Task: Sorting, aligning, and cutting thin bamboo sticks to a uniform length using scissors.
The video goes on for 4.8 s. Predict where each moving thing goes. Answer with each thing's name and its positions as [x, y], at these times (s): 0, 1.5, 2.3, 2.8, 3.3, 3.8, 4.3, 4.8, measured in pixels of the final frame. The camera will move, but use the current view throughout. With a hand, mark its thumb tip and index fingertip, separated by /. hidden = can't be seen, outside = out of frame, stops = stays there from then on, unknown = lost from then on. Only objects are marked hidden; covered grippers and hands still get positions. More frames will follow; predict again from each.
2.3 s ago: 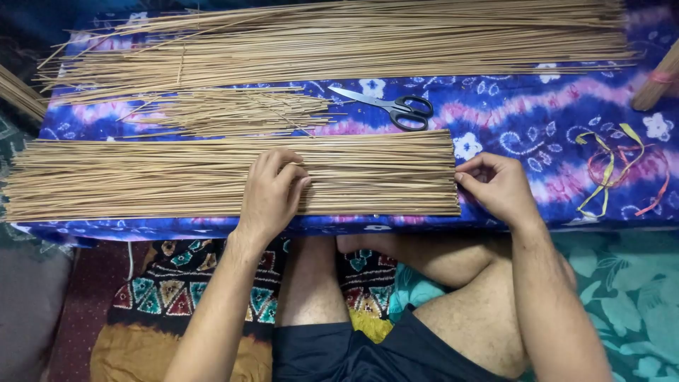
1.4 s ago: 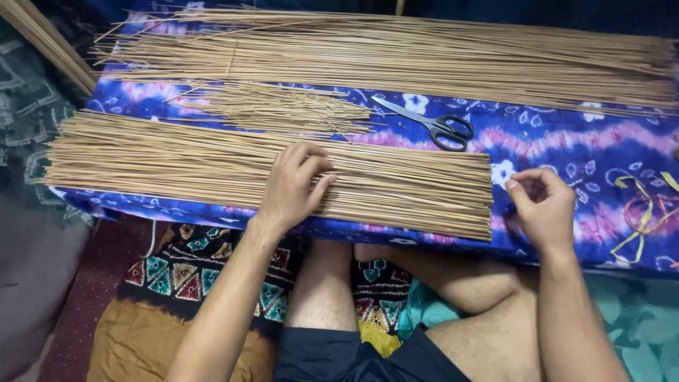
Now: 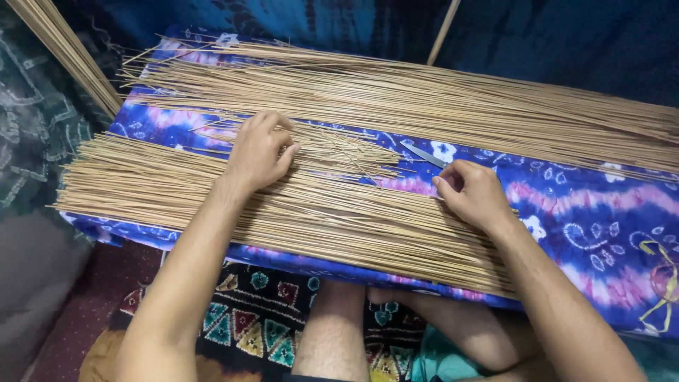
pair of thin bamboo sticks: hidden hidden [396, 223] [437, 235] [341, 215] [276, 211] [292, 209] [300, 206]
left hand: [294, 149]/[288, 148] [368, 103]/[372, 101] [327, 222]/[329, 221] [399, 241]/[404, 239] [361, 223]/[365, 224] [403, 228]/[399, 232] [415, 234]/[411, 232] [411, 243]/[410, 232]
right hand: [440, 184]/[443, 182] [465, 186]/[471, 184] [477, 226]/[478, 221] [443, 243]/[441, 238] [494, 248]/[495, 244] [499, 250]/[494, 243] [519, 248]/[518, 242] [521, 251]/[521, 246]

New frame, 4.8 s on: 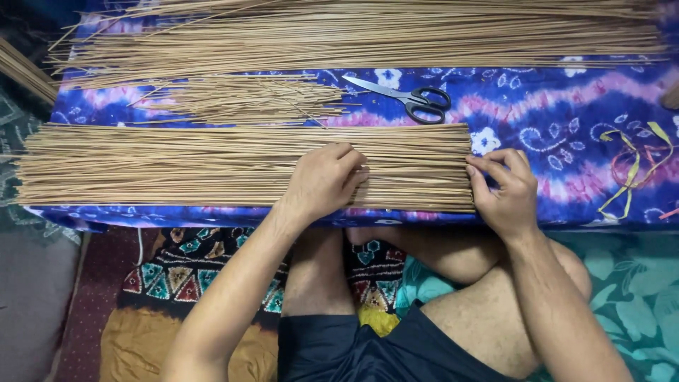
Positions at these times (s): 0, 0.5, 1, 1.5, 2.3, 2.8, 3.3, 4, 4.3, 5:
pair of thin bamboo sticks: [244, 161] [239, 158] [237, 155] [258, 181] [261, 191] [248, 197] [257, 243] [199, 214] [195, 207] [241, 186]
left hand: [361, 178]/[357, 167] [359, 175]/[356, 166] [364, 169]/[362, 164] [370, 172]/[371, 173] [373, 177]/[377, 176] [386, 181]/[389, 182] [399, 198]/[406, 199] [399, 195]/[399, 198] [393, 199]/[389, 202] [365, 194]/[358, 197]
right hand: [470, 165]/[468, 159] [469, 167]/[467, 162] [467, 169]/[468, 165] [485, 168]/[502, 145] [492, 166]/[512, 142] [477, 172]/[489, 150] [465, 177]/[472, 156] [416, 204]/[412, 191] [427, 207]/[421, 207] [420, 205]/[418, 205]

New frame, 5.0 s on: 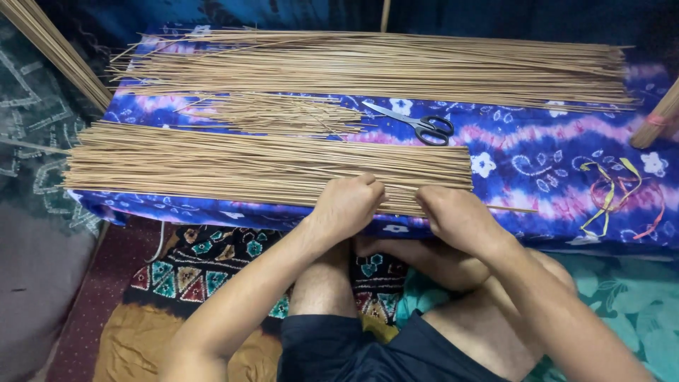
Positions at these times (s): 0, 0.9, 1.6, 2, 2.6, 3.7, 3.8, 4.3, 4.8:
pair of thin bamboo sticks: [271, 178] [357, 185] [423, 198] [437, 210] [463, 215] [433, 230] [421, 225] [401, 214] [386, 204]
left hand: [380, 194]/[373, 197] [360, 190]/[356, 190] [362, 190]/[358, 183] [391, 203]/[387, 197] [363, 189]/[362, 180] [369, 181]/[377, 162] [369, 174]/[378, 159] [349, 160]/[358, 151] [349, 159]/[358, 151]
right hand: [427, 208]/[425, 208] [445, 206]/[447, 208] [449, 211]/[447, 214] [409, 215]/[403, 212] [435, 214]/[434, 214] [414, 215]/[398, 216] [408, 214]/[393, 215] [431, 127]/[435, 121] [436, 131]/[442, 122]

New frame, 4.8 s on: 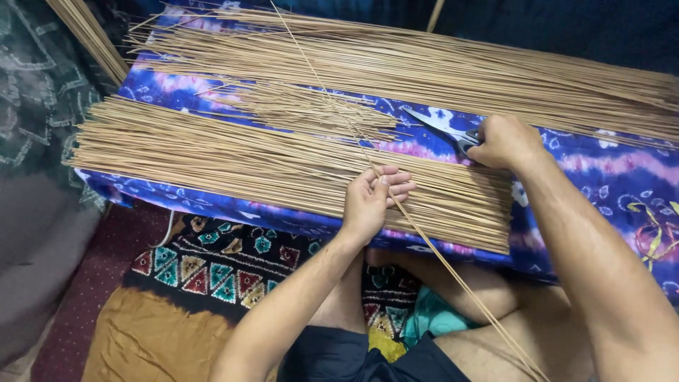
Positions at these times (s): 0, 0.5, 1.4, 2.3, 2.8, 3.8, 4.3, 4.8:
black-handled scissors: [458, 137] [460, 164] [417, 172] [431, 172] [459, 138] [459, 146] stops
pair of thin bamboo sticks: [417, 229] [423, 237] [422, 237] [460, 287] [452, 275] [514, 234] [491, 226] [418, 202]
left hand: [382, 176]/[393, 168] [386, 178]/[396, 169] [387, 183]/[401, 173] [394, 184]/[406, 179] [385, 177]/[395, 170] [264, 139]/[199, 134] [390, 204]/[385, 203] [378, 200]/[379, 195]
right hand: [476, 154]/[482, 144] [452, 191]/[491, 173] [433, 189]/[460, 179] [448, 185]/[467, 174] [481, 151]/[489, 149] [441, 205]/[442, 222] [421, 217]/[419, 217] [445, 208]/[446, 211]

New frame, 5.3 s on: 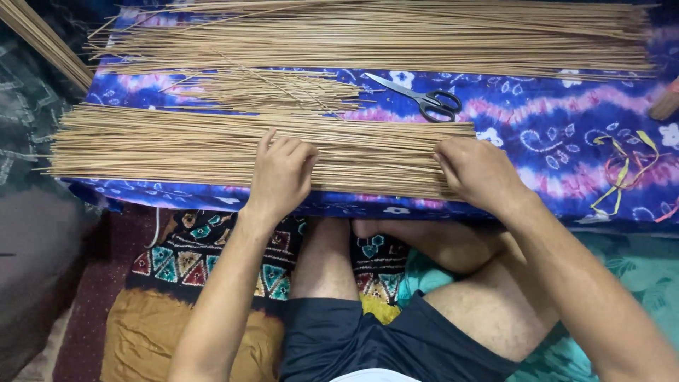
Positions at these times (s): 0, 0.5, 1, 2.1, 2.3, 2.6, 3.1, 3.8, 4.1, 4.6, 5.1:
black-handled scissors: [422, 100] [422, 100] [422, 100] [436, 93] [445, 136] [425, 157] [421, 160] [421, 158] [421, 158] [435, 153] [435, 164]
pair of thin bamboo sticks: [265, 161] [219, 189] [213, 188] [210, 184] [207, 182] [207, 189] [206, 190] [207, 191] [207, 192] [212, 192] [216, 201]
left hand: [314, 158]/[315, 157] [362, 174]/[364, 174] [384, 169]/[384, 169] [362, 153]/[366, 155] [362, 149]/[363, 155] [363, 151]/[364, 157] [363, 152]/[366, 159] [364, 154]/[366, 159] [365, 155]/[368, 160] [364, 152]/[369, 159] [361, 146]/[366, 151]
right hand: [442, 157]/[442, 158] [425, 171]/[423, 171] [416, 167]/[416, 165] [439, 126]/[450, 113] [430, 164]/[451, 160] [424, 195]/[455, 181] [420, 194]/[449, 183] [414, 193]/[447, 187] [415, 192]/[446, 189] [425, 181]/[462, 188] [419, 190]/[445, 195]

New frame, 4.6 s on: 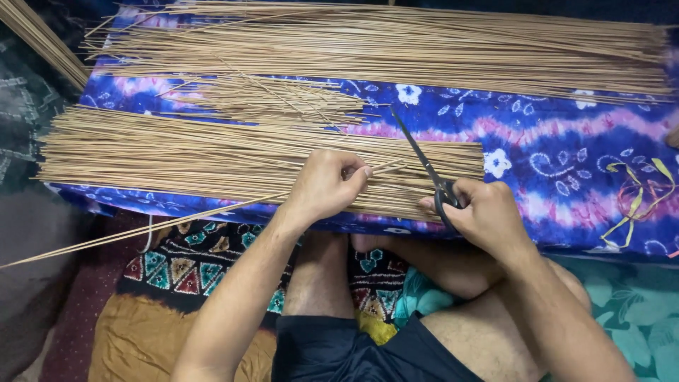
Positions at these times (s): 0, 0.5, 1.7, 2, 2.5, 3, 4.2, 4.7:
black-handled scissors: [436, 181] [435, 192] [443, 107] stops
pair of thin bamboo sticks: [202, 214] [206, 223] [192, 202] [203, 200] [214, 200] [203, 194] [259, 144] [260, 146]
left hand: [362, 175]/[367, 181] [359, 168]/[364, 173] [364, 183]/[368, 178] [372, 182]/[377, 178] [397, 199]/[400, 197] [396, 200]/[398, 201] [368, 156]/[368, 159] [367, 156]/[365, 153]
right hand: [424, 207]/[463, 215] [418, 215]/[445, 221] [465, 120]/[462, 106] [449, 106]/[423, 103] [498, 143]/[417, 114] [424, 207]/[414, 200] [491, 171]/[495, 159] [487, 172]/[491, 163]

